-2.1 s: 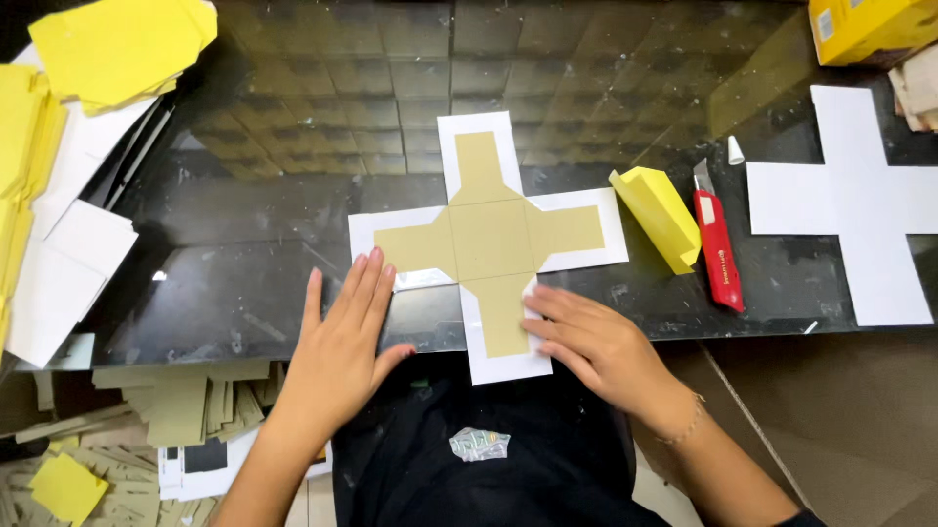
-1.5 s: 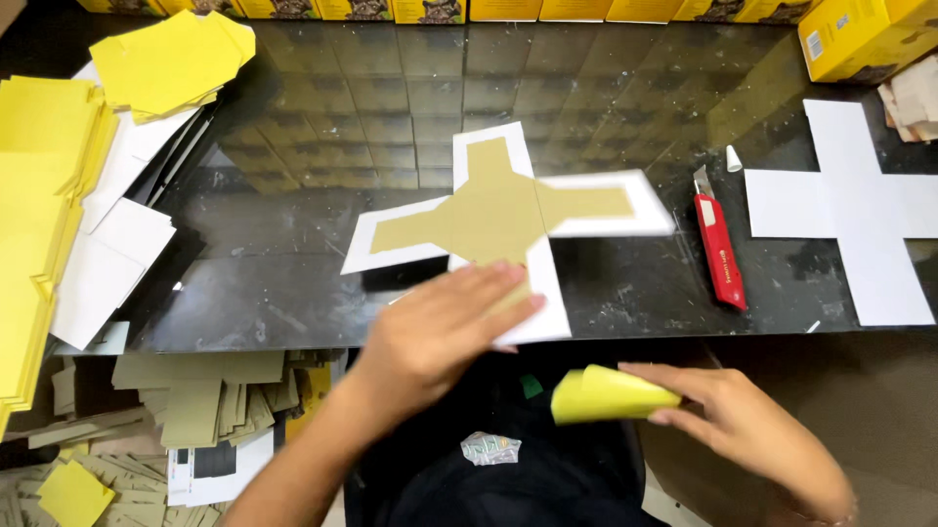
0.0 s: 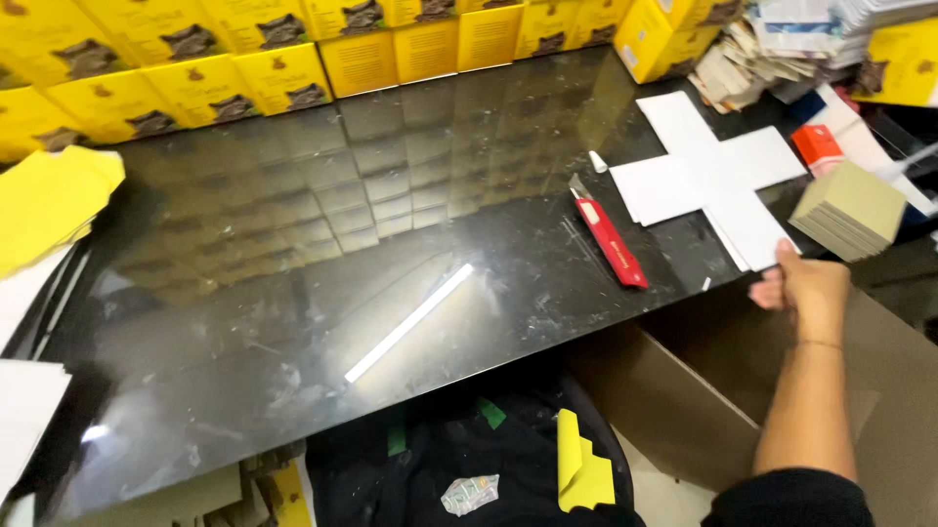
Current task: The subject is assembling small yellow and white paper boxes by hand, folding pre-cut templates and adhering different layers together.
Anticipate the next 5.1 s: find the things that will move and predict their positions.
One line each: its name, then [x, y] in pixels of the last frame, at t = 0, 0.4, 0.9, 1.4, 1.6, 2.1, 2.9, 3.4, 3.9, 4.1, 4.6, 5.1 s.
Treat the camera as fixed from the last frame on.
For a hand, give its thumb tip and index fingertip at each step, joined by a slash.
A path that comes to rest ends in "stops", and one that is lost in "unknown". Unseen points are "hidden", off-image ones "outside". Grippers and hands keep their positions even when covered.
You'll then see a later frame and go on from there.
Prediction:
cardboard cross with white covering: [712, 173] [511, 286] stops
plain tan cardboard cross: hidden hidden hidden hidden hidden hidden hidden hidden outside [275, 396] [318, 328] [330, 306]

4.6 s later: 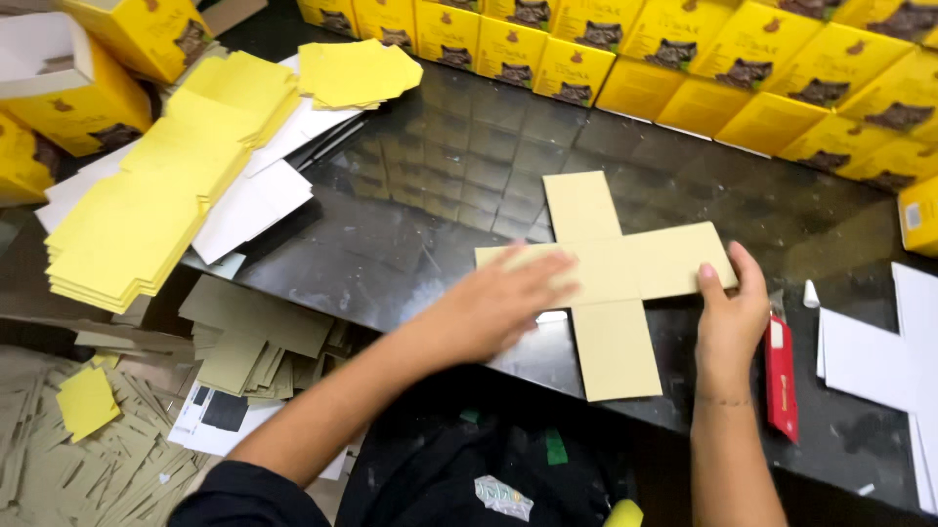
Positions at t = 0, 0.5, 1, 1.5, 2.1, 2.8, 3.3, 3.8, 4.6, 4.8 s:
plain tan cardboard cross: [601, 271] [567, 263] stops
white sticker sheet with yellow backing: [173, 173] [173, 173] [159, 178] [127, 50] [576, 357] [598, 304] [595, 303] [601, 311] [598, 328] [599, 329]
left hand: [521, 323]/[567, 286] [264, 117]/[223, 100] [259, 117]/[241, 122] [30, 10]/[46, 37] [481, 310]/[480, 277] [505, 346]/[516, 307] [493, 359]/[518, 314] [514, 349]/[516, 316] stops
right hand: [702, 270]/[733, 244] [639, 288]/[656, 264] [637, 289]/[653, 264] [637, 292]/[650, 268] [646, 337]/[644, 321] [512, 332]/[509, 329] [519, 338]/[515, 334] [520, 336]/[522, 344] [519, 343]/[515, 347] [519, 345]/[512, 350]

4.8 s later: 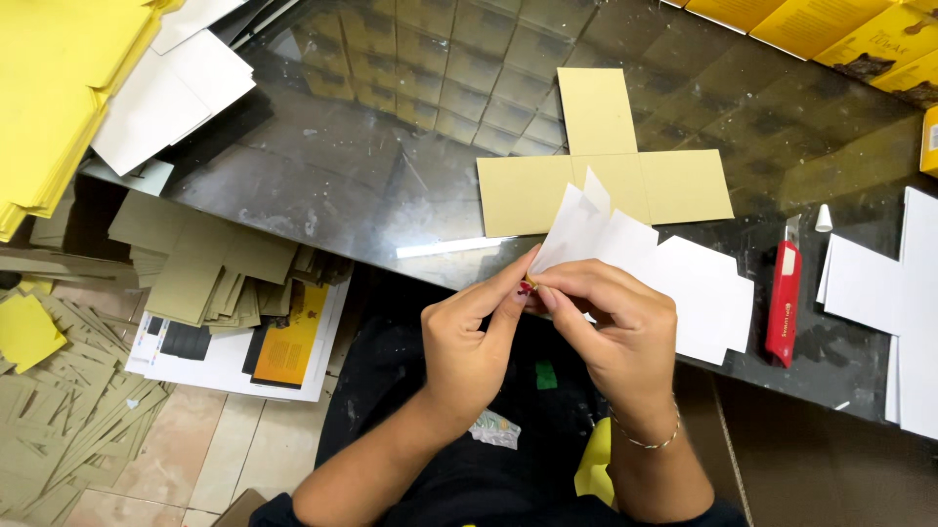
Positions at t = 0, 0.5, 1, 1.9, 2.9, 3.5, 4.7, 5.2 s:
white sticker sheet with yellow backing: [645, 266] [646, 267] [649, 267] [648, 268] [650, 271] [644, 270] [650, 262] [648, 241]
left hand: [524, 284]/[536, 253] [525, 286]/[537, 254] [527, 287]/[540, 255] [525, 289]/[537, 259] [530, 275]/[524, 266] [496, 261]/[501, 261] [523, 237]/[524, 233] [521, 239]/[518, 239]
right hand: [540, 285]/[533, 290] [544, 283]/[536, 287] [542, 286]/[538, 291] [539, 286]/[532, 290] [538, 275]/[531, 280] [549, 258]/[542, 270] [551, 263]/[554, 276] [573, 262]/[573, 274]

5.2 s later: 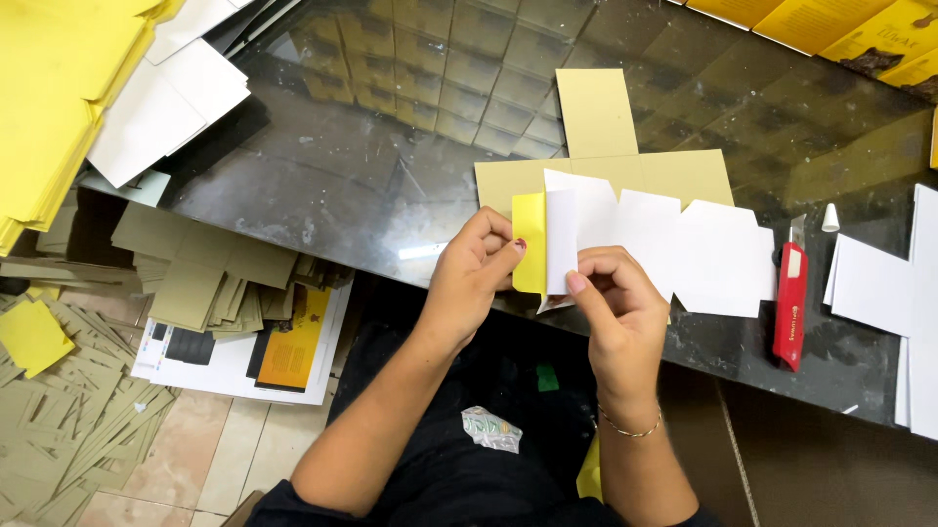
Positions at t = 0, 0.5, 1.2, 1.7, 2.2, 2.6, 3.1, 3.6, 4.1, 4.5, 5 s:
white sticker sheet with yellow backing: [648, 246] [648, 233] [628, 178] [578, 166] [567, 168] [542, 184] [567, 199] [583, 266] [576, 291] [563, 297] [452, 223]
left hand: [520, 244]/[516, 244] [531, 264]/[528, 254] [542, 255]/[528, 232] [542, 257]/[526, 259] [549, 275]/[519, 279] [551, 285]/[522, 289] [519, 310]/[519, 264] [522, 301]/[538, 154] [535, 292]/[527, 225] [505, 305]/[477, 218] [375, 152]/[331, 113]
right hand: [571, 269]/[572, 280] [556, 278]/[567, 283] [532, 272]/[571, 240] [578, 266]/[577, 262] [597, 260]/[591, 263] [603, 263]/[599, 272] [661, 254]/[667, 243] [674, 275]/[657, 177] [648, 285]/[608, 158] [910, 234]/[763, 92] [502, 183]/[522, 110]

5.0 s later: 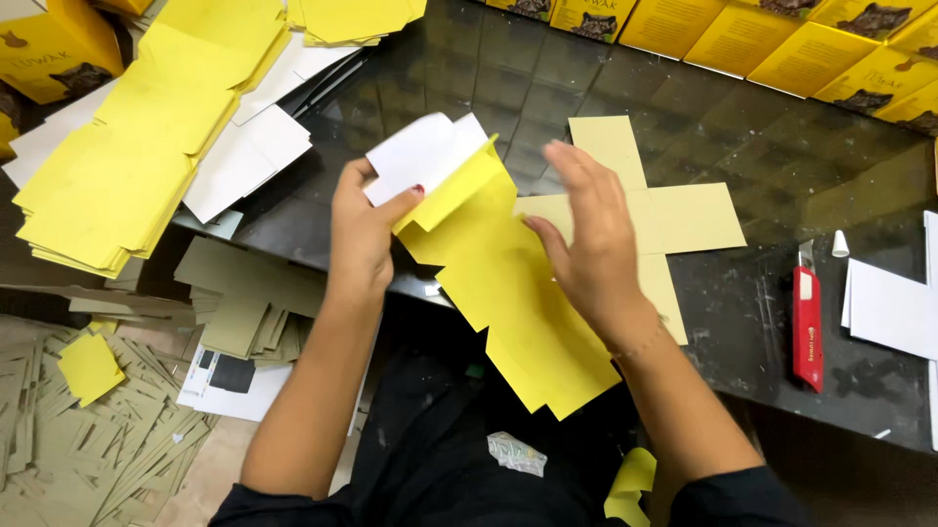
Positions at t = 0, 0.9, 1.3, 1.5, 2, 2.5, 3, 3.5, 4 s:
plain tan cardboard cross: [633, 222] [633, 222] [633, 222] [633, 222] [621, 232] [614, 240] [782, 191] [675, 228] [649, 240]
white sticker sheet with yellow backing: [484, 249] [472, 268] [489, 271] [497, 279] [488, 281] stops
left hand: [420, 189]/[383, 160] [366, 189]/[356, 149] [494, 317]/[490, 264] [493, 328]/[483, 264] [480, 324]/[474, 269] stops
right hand: [528, 213]/[544, 152] [510, 280]/[487, 273] [521, 300]/[515, 261] [606, 298]/[682, 245] [626, 296]/[675, 272] [634, 293]/[676, 271] [847, 228]/[880, 180] [679, 205]/[703, 198] [616, 318]/[566, 239]

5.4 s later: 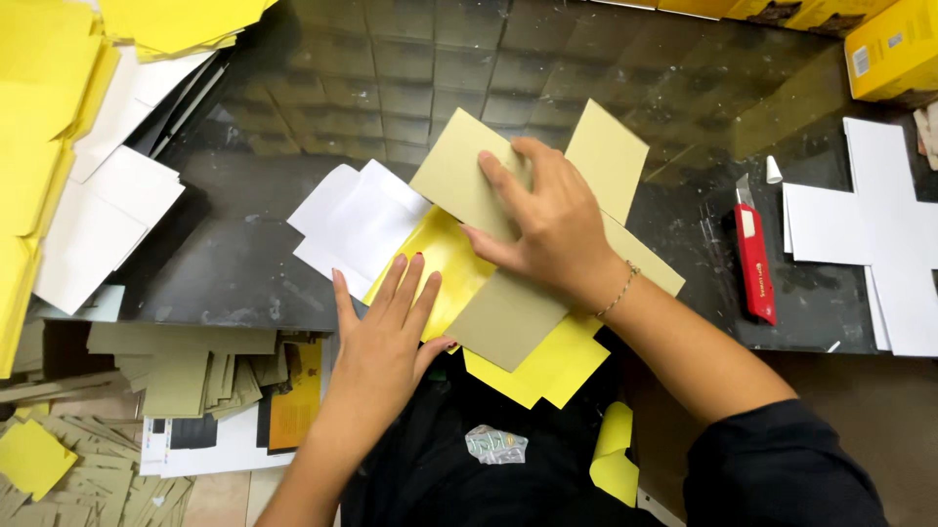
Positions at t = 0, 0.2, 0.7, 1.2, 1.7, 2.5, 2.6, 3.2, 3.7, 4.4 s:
plain tan cardboard cross: [557, 249] [579, 235] [567, 215] [492, 221] [470, 213] [464, 215] [464, 216] [465, 218] [462, 220] [470, 223]
white sticker sheet with yellow backing: [447, 278] [467, 271] [482, 247] [421, 238] [399, 234] [391, 240] stops
left hand: [457, 341]/[439, 276] [487, 329]/[462, 265] [523, 329]/[474, 268] [520, 345]/[469, 300] [499, 333]/[463, 306] [502, 335]/[464, 307] [501, 335]/[463, 308] [500, 335]/[466, 310] [507, 340]/[469, 313] [509, 340]/[468, 311]
right hand: [469, 228]/[483, 159] [496, 219]/[501, 156] [498, 218]/[489, 162] [438, 244]/[422, 192] [430, 247]/[416, 195] [426, 246]/[412, 197] [427, 246]/[411, 197] [426, 252]/[410, 203] stops

